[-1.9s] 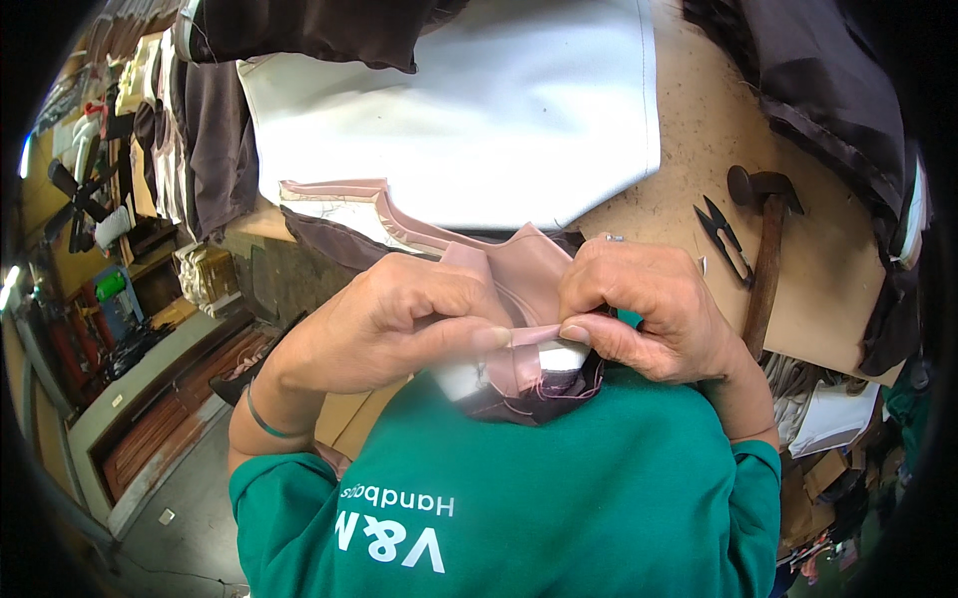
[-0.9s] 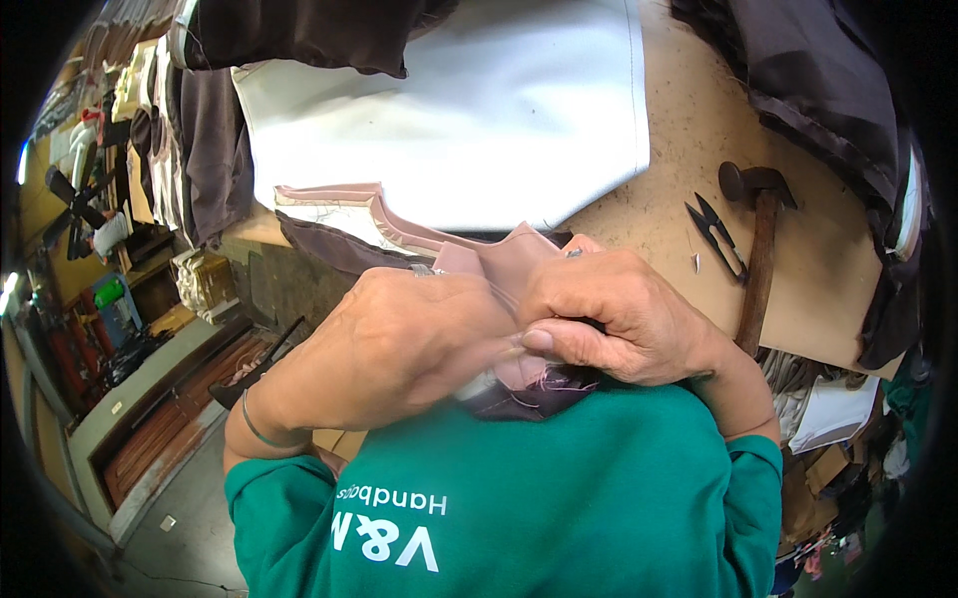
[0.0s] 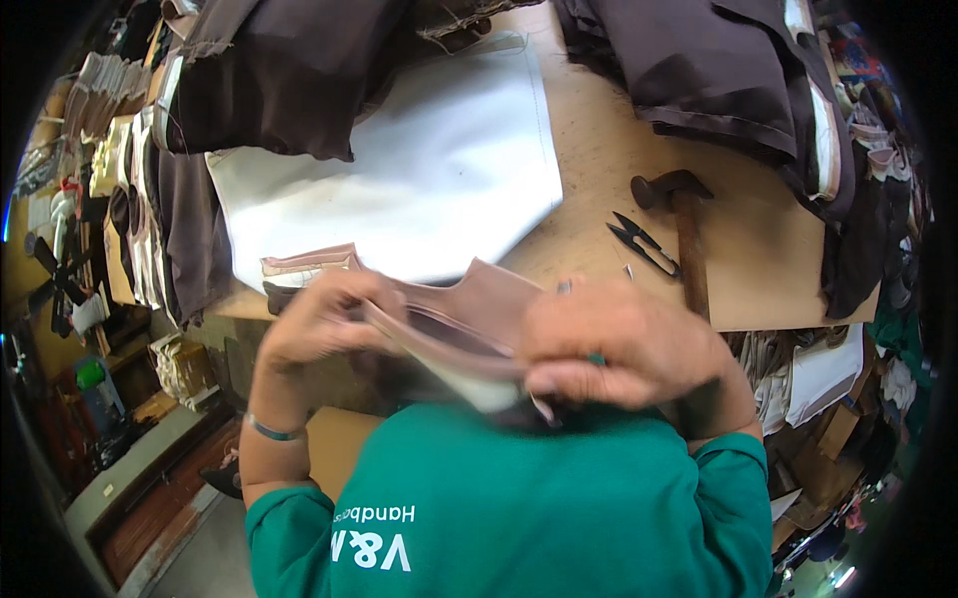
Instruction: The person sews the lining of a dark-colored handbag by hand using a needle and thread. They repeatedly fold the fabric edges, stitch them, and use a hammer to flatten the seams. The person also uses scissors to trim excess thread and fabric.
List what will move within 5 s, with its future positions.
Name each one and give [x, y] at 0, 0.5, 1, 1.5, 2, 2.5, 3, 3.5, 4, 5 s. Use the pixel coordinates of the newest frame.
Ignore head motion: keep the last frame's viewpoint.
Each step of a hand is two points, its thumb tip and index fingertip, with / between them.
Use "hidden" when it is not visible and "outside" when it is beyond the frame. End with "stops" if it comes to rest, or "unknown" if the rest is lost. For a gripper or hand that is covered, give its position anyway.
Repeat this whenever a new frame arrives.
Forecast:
dark bag lining with pink trim: [442, 329] [321, 181] [411, 203] [413, 211] [415, 216] [417, 215] [417, 218] [424, 228] [410, 228] [231, 402]
hammer with wooden handle: [689, 232] [689, 232] [689, 232] [691, 214] [651, 218] [655, 250] [673, 267] [650, 313] [713, 259] [737, 255]
left hand: [387, 344]/[388, 311] [473, 389]/[469, 350] [555, 247]/[559, 222] [568, 246]/[563, 207] [571, 242]/[559, 170] [570, 248]/[554, 224] [569, 243]/[553, 226] [563, 247]/[560, 228] [513, 221]/[521, 209] [173, 435]/[193, 383]
right hand: [522, 373]/[531, 361] [556, 233]/[555, 218] [645, 251]/[644, 232] [685, 233]/[700, 205] [644, 222]/[636, 180] [650, 255]/[637, 210] [663, 277]/[647, 234] [647, 316]/[621, 276] [701, 280]/[707, 241] [431, 289]/[349, 245]

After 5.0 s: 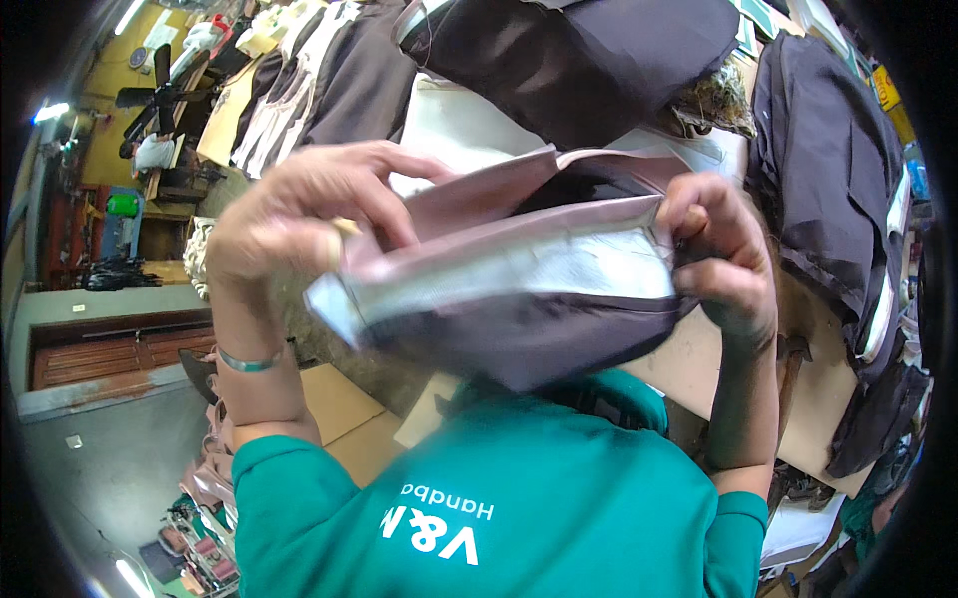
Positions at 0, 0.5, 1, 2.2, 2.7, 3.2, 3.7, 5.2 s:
dark bag lining with pink trim: [509, 277] [555, 239] [672, 339] [690, 354] [687, 353] [686, 350] [682, 354] [670, 334]
black thread snips: [780, 355] [780, 355] [760, 356] [752, 367] [755, 370] [752, 362] [751, 349] [747, 368]
left hand: [354, 271]/[403, 239] [458, 224]/[466, 201] [725, 325]/[729, 296] [731, 330]/[731, 314] [731, 347]/[729, 330] [733, 346]/[726, 330] [730, 357]/[721, 342] [695, 324]/[694, 302]
right hand: [683, 287]/[656, 226] [737, 292]/[748, 265] [748, 363]/[754, 352] [767, 351]/[729, 356] [763, 351]/[729, 361] [758, 348]/[731, 373] [754, 346]/[726, 362] [741, 390]/[748, 371]

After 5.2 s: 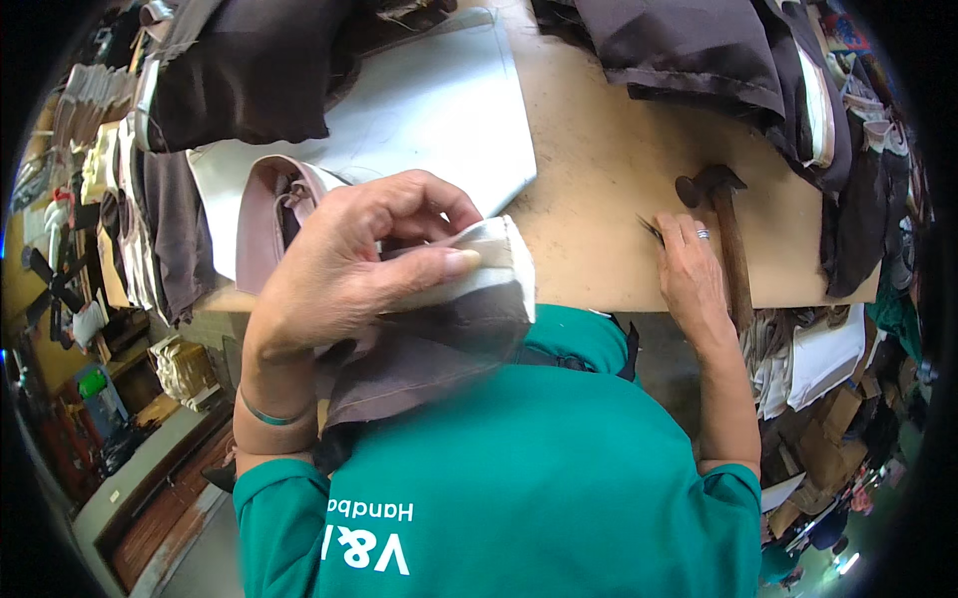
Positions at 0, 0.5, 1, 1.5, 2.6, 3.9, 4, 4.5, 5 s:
dark bag lining with pink trim: [404, 317] [313, 346] [317, 347] [330, 361] [337, 357] [325, 326] [323, 320] [321, 315] [331, 315]
left hand: [466, 267]/[464, 233] [324, 373]/[330, 340] [352, 394]/[356, 357] [419, 405]/[397, 359] [409, 382]/[409, 340] [418, 404]/[399, 389] [421, 401]/[401, 390] [410, 374]/[402, 401] [440, 419]/[428, 401]
right hand: [665, 258]/[661, 234] [425, 322]/[397, 300] [414, 334]/[391, 323] [439, 413]/[438, 371] [434, 377]/[442, 346] [426, 343]/[423, 332] [427, 347]/[425, 334] [434, 353]/[433, 345] [438, 355]/[435, 346]

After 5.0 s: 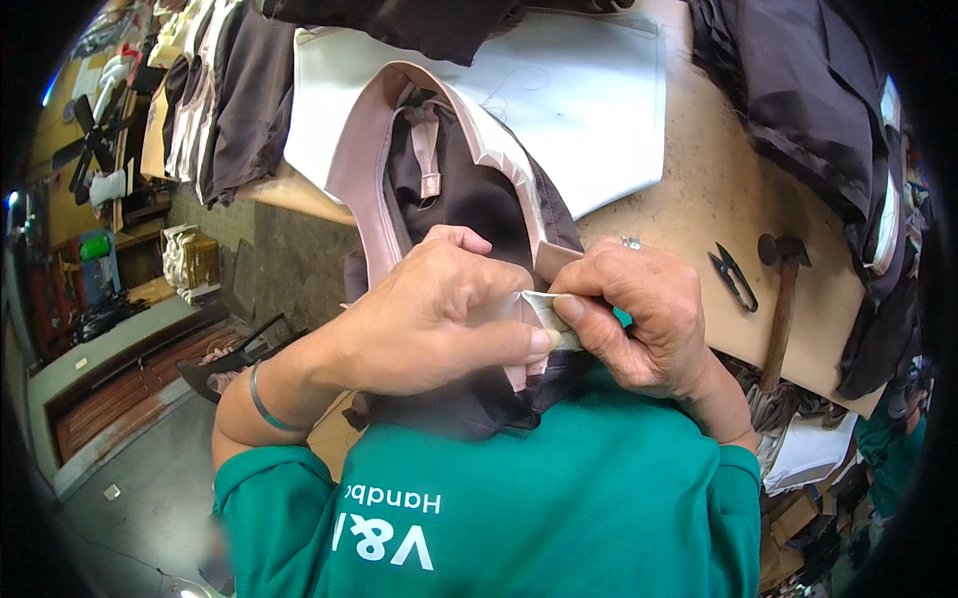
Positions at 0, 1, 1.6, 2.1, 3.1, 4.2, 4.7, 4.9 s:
dark bag lining with pink trim: [457, 227] [460, 235] [464, 228] [467, 227] [470, 236] stops
left hand: [541, 374]/[524, 353] [512, 360]/[493, 315] [528, 321]/[513, 290] [519, 325]/[519, 307] [513, 335]/[528, 313] [508, 336]/[530, 318] [511, 328]/[532, 309] [517, 329]/[533, 305]
right hand: [559, 308]/[566, 296] [562, 301]/[563, 288] [562, 297]/[556, 273] [581, 321]/[553, 297] [567, 327]/[564, 306] [583, 327]/[584, 305] [588, 318]/[591, 305] [598, 306]/[592, 294]

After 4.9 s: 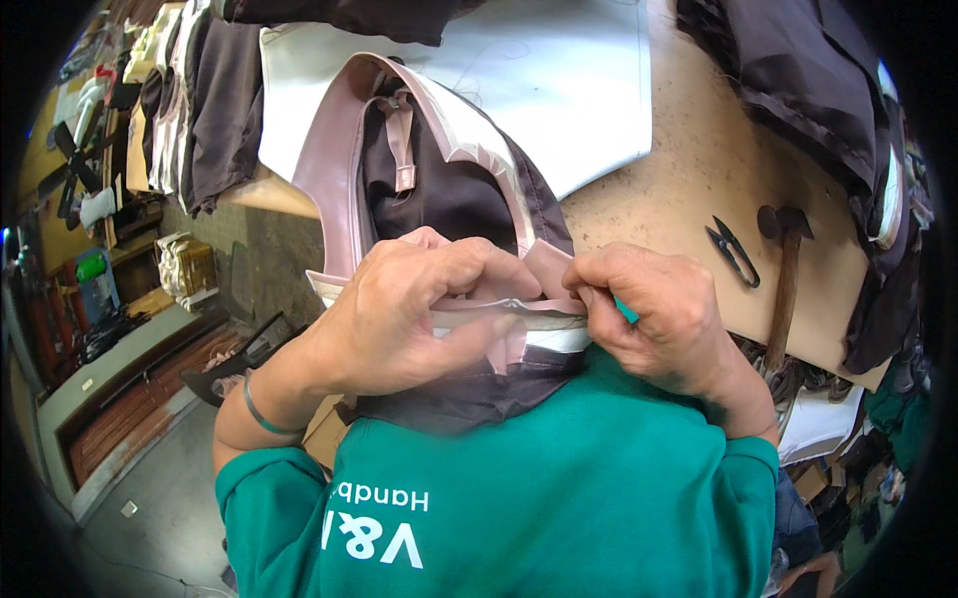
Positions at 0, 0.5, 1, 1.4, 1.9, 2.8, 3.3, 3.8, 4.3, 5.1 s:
dark bag lining with pink trim: [446, 227] [456, 231] [456, 234] [462, 236] [459, 237] [447, 247] [436, 244] stops
left hand: [500, 324]/[515, 297] [486, 330]/[516, 317] [487, 332]/[520, 319] [500, 339]/[524, 335] [501, 342]/[523, 337] [471, 346]/[485, 335] [457, 326]/[472, 314] [447, 329]/[455, 316] [437, 314]/[450, 304] [450, 350]/[460, 338]
right hand: [587, 294]/[579, 282] [575, 312]/[568, 295] [580, 306]/[573, 297] [577, 297]/[572, 306] [554, 320]/[567, 305] [536, 335]/[546, 331] [518, 335]/[524, 333] [518, 339]/[531, 340] stops

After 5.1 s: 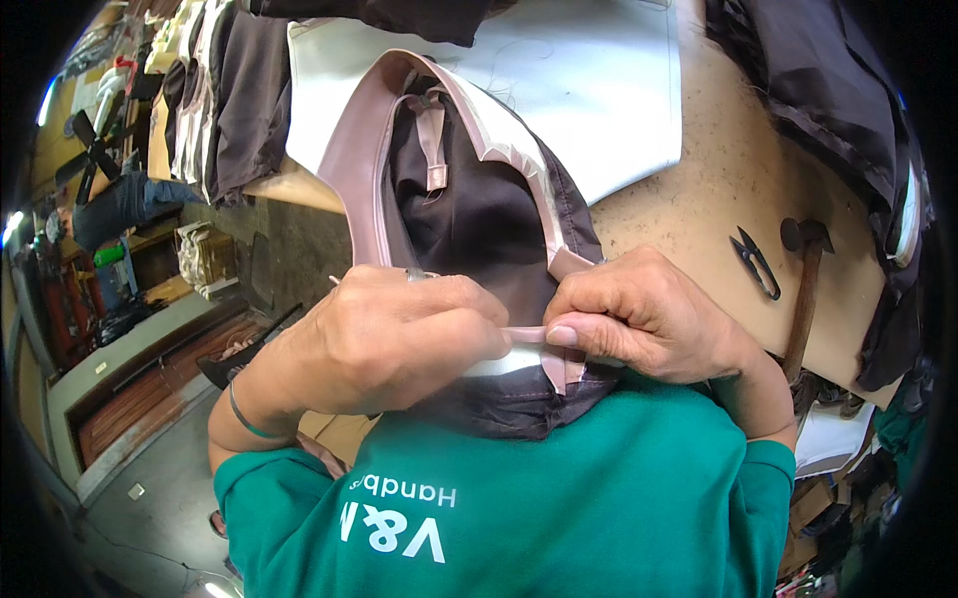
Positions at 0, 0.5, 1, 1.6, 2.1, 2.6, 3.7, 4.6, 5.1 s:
dark bag lining with pink trim: [467, 247] [468, 247] [471, 247] [485, 240] [431, 203] [468, 257] [532, 126] [532, 114] [533, 112]
hammer with wooden handle: [808, 284] [808, 284] [808, 284] [808, 284] [808, 284] [808, 284] [822, 278] [802, 240] [767, 271]
left hand: [479, 351]/[491, 340] [506, 336]/[504, 316] [522, 360]/[516, 338] [518, 338]/[508, 331] [548, 363]/[521, 329] [448, 256]/[462, 234] [659, 201]/[684, 160] [657, 192]/[709, 124] [656, 194]/[703, 136]
right hand: [551, 340]/[561, 342] [550, 358]/[572, 354] [551, 353]/[576, 348] [580, 333]/[582, 331] [573, 359]/[588, 345] [665, 334]/[648, 321] [777, 264]/[791, 251] [765, 224]/[773, 191] [747, 247]/[753, 219]

